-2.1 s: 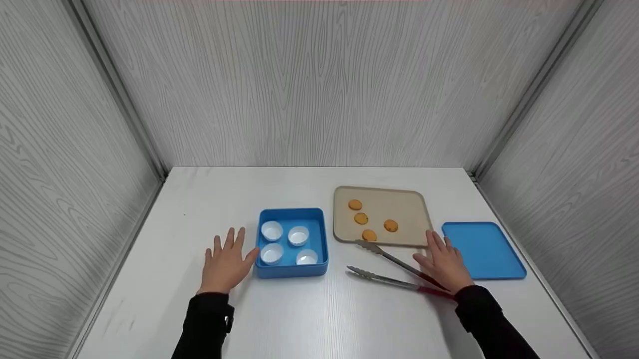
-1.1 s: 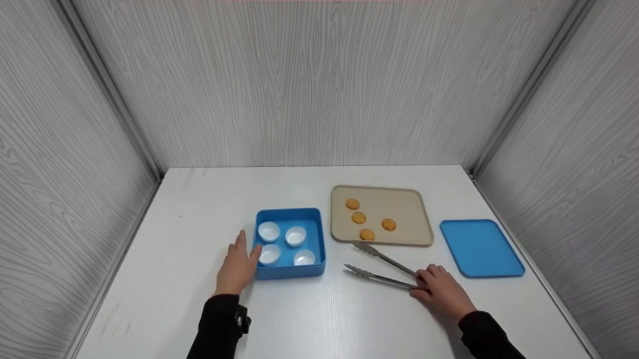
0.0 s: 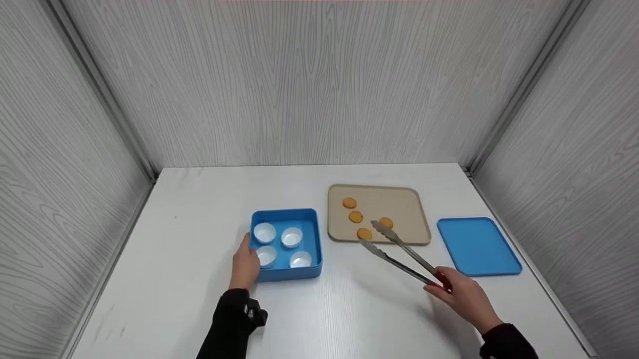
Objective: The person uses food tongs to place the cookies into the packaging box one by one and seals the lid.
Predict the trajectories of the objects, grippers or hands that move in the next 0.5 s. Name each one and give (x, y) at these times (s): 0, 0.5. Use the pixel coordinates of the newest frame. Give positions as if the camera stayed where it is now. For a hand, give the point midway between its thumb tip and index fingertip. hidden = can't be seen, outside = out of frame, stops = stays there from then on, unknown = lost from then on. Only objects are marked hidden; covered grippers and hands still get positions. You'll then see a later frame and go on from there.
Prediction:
metal tongs with red handles: (412, 259) (416, 239)
right hand: (424, 276) (430, 261)

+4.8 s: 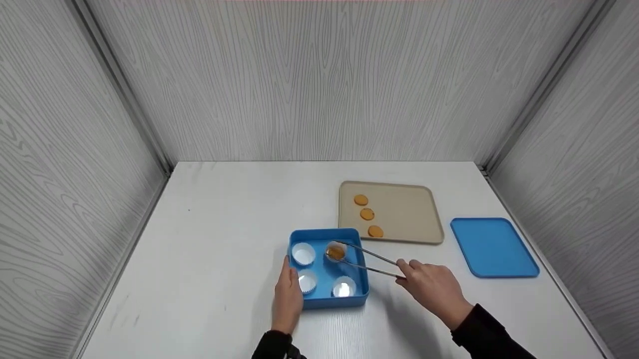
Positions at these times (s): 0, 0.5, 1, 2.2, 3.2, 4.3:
metal tongs with red handles: (374, 262) (394, 246) (413, 243) (417, 240) (417, 241) (422, 243)
round golden cookie: (375, 231) (375, 231) (375, 231) (380, 230) (382, 225) (392, 226)
right hand: (395, 269) (411, 257) (429, 258) (427, 254) (426, 253) (437, 258)

